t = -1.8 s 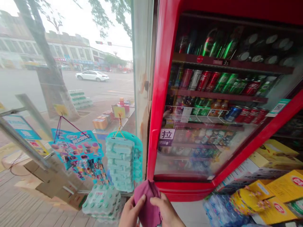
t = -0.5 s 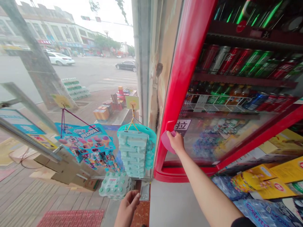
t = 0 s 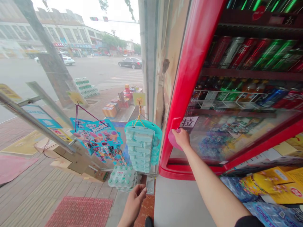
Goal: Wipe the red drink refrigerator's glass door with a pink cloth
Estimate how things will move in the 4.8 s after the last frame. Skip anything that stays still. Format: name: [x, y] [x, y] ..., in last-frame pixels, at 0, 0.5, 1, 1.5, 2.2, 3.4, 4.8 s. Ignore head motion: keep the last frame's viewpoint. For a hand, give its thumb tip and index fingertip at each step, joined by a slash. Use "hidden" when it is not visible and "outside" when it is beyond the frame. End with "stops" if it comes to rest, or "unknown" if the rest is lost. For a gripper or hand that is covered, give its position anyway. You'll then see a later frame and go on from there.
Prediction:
pink cloth: [174, 138] [170, 136] [169, 135] [168, 142] [168, 204] [173, 202] outside
left hand: [148, 188]/[146, 191] [156, 193]/[153, 194] [165, 208]/[161, 211] [166, 211]/[162, 215] [183, 203]/[177, 203] [193, 197]/[190, 198] outside
right hand: [173, 129]/[174, 132] [173, 129]/[174, 131] [173, 130]/[174, 131] [177, 135]/[176, 138] [184, 199]/[178, 199] [197, 203]/[193, 204] outside

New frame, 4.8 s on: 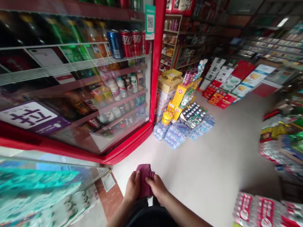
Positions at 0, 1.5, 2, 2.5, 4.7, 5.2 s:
pink cloth: [144, 179] [184, 124] [184, 124] hidden hidden hidden
left hand: [141, 168]/[140, 178] [186, 152]/[179, 156] [222, 140]/[213, 143] [252, 123]/[241, 127] unknown

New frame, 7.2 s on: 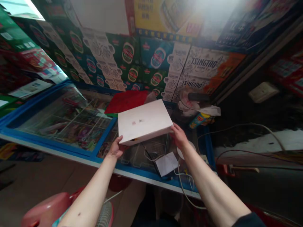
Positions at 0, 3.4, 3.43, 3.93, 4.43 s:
white cardboard box: [144, 122] [123, 117] stops
left hand: [122, 135]/[126, 135] outside outside unknown

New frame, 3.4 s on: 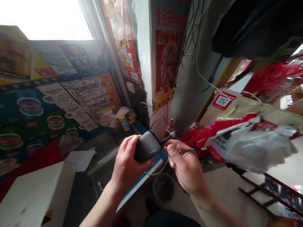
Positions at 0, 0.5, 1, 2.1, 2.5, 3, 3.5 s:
gray power bank: [147, 146] [227, 216] outside outside outside outside outside
black charging cable: [187, 149] outside outside outside outside outside outside
left hand: [150, 153]/[142, 137] [222, 219]/[222, 199] outside/[237, 222] outside outside outside outside
right hand: [168, 144]/[163, 145] [258, 212]/[247, 215] outside outside outside outside outside

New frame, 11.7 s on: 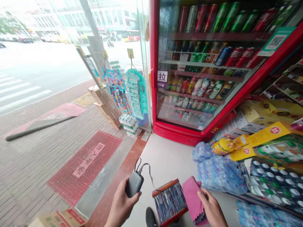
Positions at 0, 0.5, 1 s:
pink cloth: [194, 199] [168, 167] [152, 144]
gray power bank: [134, 184] [136, 162] [147, 142]
black charging cable: [151, 175] [148, 150] [159, 134]
left hand: [138, 191]/[133, 179] [139, 169]/[137, 157] [149, 151]/[147, 138]
right hand: [196, 189]/[196, 194] [176, 166]/[172, 160] [152, 139]/[151, 141]

